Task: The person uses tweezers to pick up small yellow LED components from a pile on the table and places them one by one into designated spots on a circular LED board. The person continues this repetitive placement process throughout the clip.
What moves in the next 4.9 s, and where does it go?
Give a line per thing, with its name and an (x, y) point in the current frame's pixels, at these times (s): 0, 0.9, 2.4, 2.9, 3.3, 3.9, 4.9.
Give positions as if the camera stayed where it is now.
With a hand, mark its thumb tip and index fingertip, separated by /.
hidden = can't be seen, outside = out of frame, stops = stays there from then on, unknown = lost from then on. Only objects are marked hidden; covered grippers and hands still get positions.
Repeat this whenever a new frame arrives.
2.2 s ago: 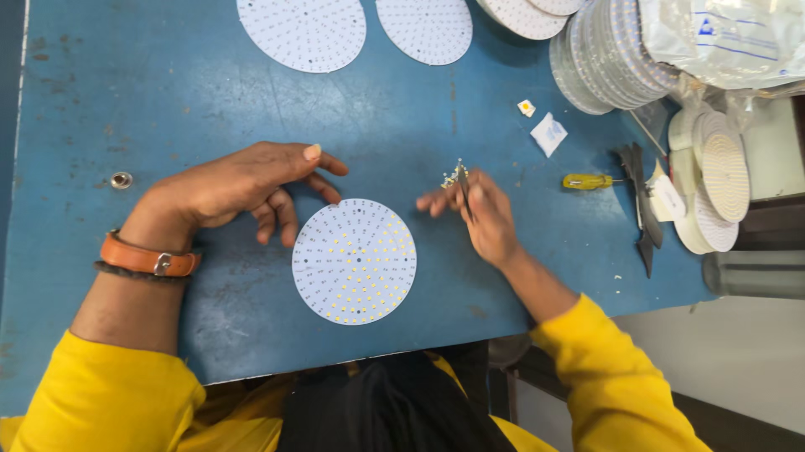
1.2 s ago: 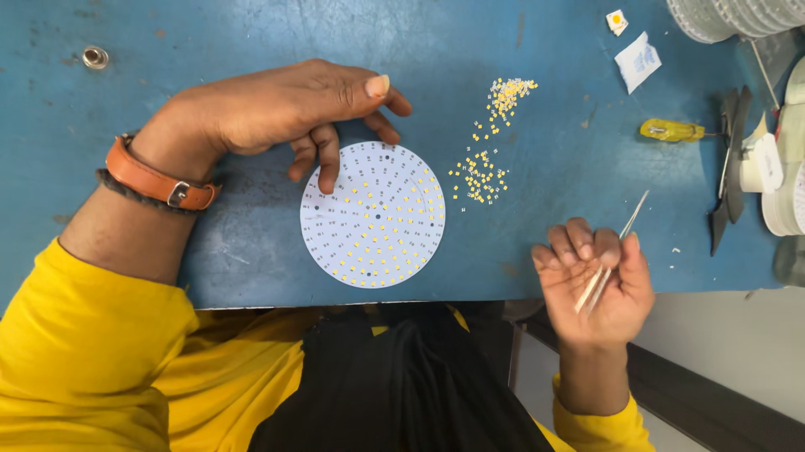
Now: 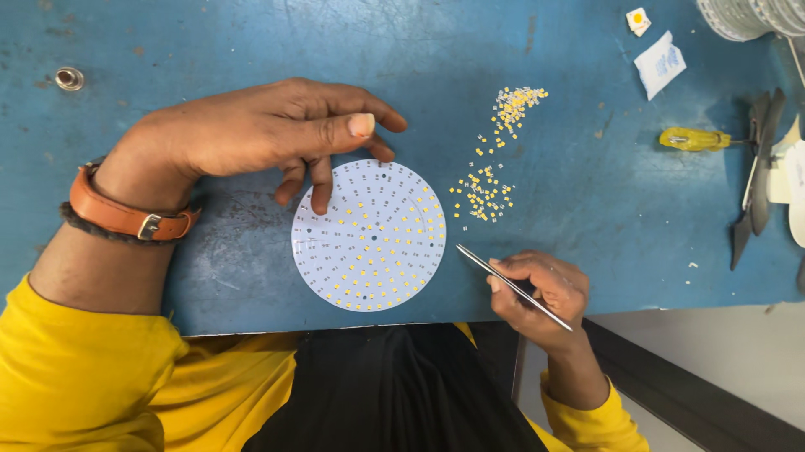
metal tweezers: (514, 288) (516, 262) (514, 251) (514, 251) (484, 279) (510, 232) (511, 259)
left hand: (366, 125)/(397, 128) (367, 148)/(398, 127) (364, 152)/(392, 128) (366, 151)/(394, 127) (364, 149)/(394, 128) (364, 152)/(394, 130) (370, 150)/(398, 126)
right hand: (490, 275)/(501, 265) (493, 258)/(503, 243) (492, 242)/(502, 230) (490, 248)/(500, 232) (460, 282)/(464, 264) (489, 227)/(497, 211) (485, 261)/(489, 244)

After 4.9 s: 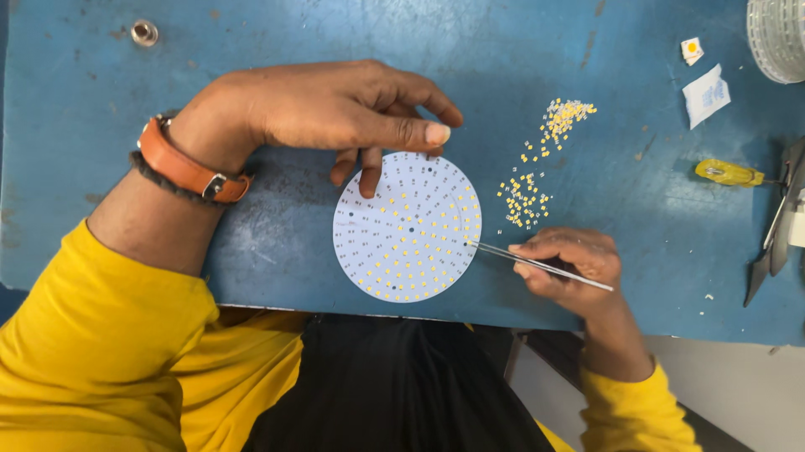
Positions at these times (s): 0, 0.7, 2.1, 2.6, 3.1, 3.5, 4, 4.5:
metal tweezers: (543, 266) (543, 258) (544, 270) (563, 227) (559, 229) (545, 284) (533, 288) (564, 285)
right hand: (517, 264)/(522, 249) (515, 260)/(518, 240) (519, 274)/(526, 255) (537, 222)/(548, 205) (535, 229)/(545, 208) (520, 282)/(529, 268) (509, 287)/(516, 273) (542, 279)/(549, 264)

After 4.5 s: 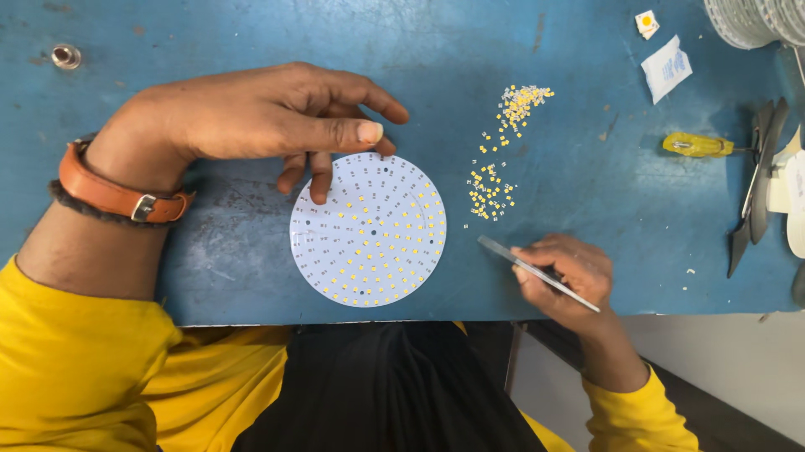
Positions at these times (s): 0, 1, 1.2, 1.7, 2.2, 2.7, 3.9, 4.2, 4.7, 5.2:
metal tweezers: (540, 274) (539, 267) (538, 264) (535, 266) (538, 266) (504, 296) (544, 245) (540, 255) (541, 252) (505, 281)
right hand: (517, 270)/(523, 253) (515, 262)/(521, 245) (514, 260)/(523, 240) (512, 265)/(521, 243) (515, 265)/(522, 246) (479, 292)/(484, 276) (518, 240)/(530, 225) (514, 252)/(525, 233) (516, 250)/(523, 229) (482, 280)/(484, 260)

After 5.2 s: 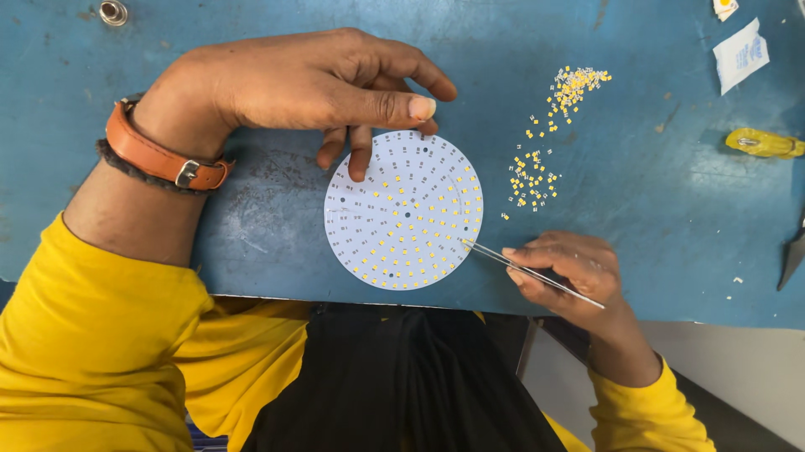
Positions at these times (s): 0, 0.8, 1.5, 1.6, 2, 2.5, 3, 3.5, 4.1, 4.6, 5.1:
metal tweezers: (535, 274) (569, 262) (620, 242) (621, 243) (530, 288) (526, 286) (572, 244) (564, 245) (511, 293) (508, 294) (571, 255)
right hand: (510, 271)/(514, 251) (544, 253)/(556, 237) (640, 246)/(618, 251) (640, 243)/(620, 249) (507, 284)/(513, 267) (498, 278)/(509, 262) (549, 233)/(559, 218) (539, 239)/(553, 221) (486, 283)/(500, 271) (482, 286)/(494, 269) (550, 241)/(560, 228)

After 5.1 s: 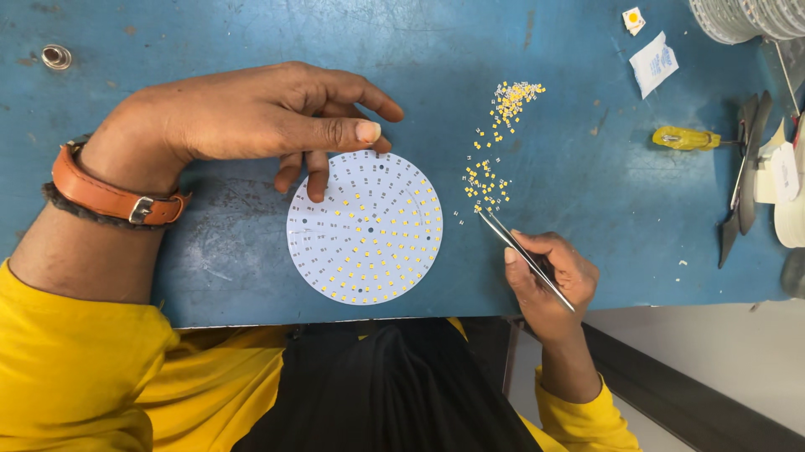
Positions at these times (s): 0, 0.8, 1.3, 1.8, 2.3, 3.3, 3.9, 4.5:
metal tweezers: (528, 260) (521, 261) (518, 273) (523, 256) (523, 256) (499, 297) (517, 324) (517, 331)
round white LED board, partly populated: (365, 227) (365, 227) (365, 227) (365, 227) (365, 227) (365, 227) (378, 279) (336, 297)
left hand: (369, 137)/(396, 113) (369, 137)/(396, 113) (369, 137)/(397, 111) (375, 139)/(399, 114) (374, 140)/(400, 115) (374, 132)/(397, 108) (330, 101)/(335, 97) (355, 168)/(378, 136)
right hand: (508, 248)/(516, 235) (500, 251)/(511, 237) (498, 265)/(503, 252) (502, 248)/(511, 234) (499, 249)/(509, 231) (477, 298)/(483, 279) (527, 322)/(514, 335) (543, 345)/(527, 337)

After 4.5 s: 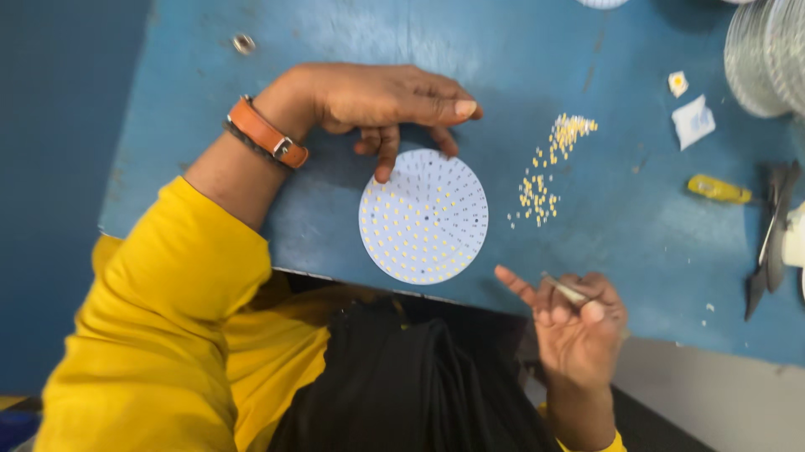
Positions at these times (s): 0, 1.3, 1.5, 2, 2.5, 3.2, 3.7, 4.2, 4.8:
metal tweezers: (569, 291) (703, 64) (661, 75) (581, 279) (554, 261) (543, 260) (597, 241) (505, 270) (509, 246)
round white LED board, partly populated: (424, 216) (423, 188) stops
pile of small yellow LED chips: (553, 163) (553, 163) (635, 88) (538, 170) stops
left hand: (464, 109)/(470, 109) (475, 14)/(468, 45) (474, 11)/(471, 42) (469, 50)/(464, 68) (477, 65)/(472, 81) (469, 71)/(471, 83) (475, 61)/(476, 82) (476, 63)/(460, 70) (476, 74)/(461, 79)
right hand: (593, 304)/(577, 297) (703, 51)/(688, 57) (652, 63)/(637, 67) (561, 264)/(562, 256) (537, 247)/(545, 241) (526, 245)/(535, 236) (609, 241)/(595, 246) (486, 259)/(495, 251) (486, 247)/(491, 226)

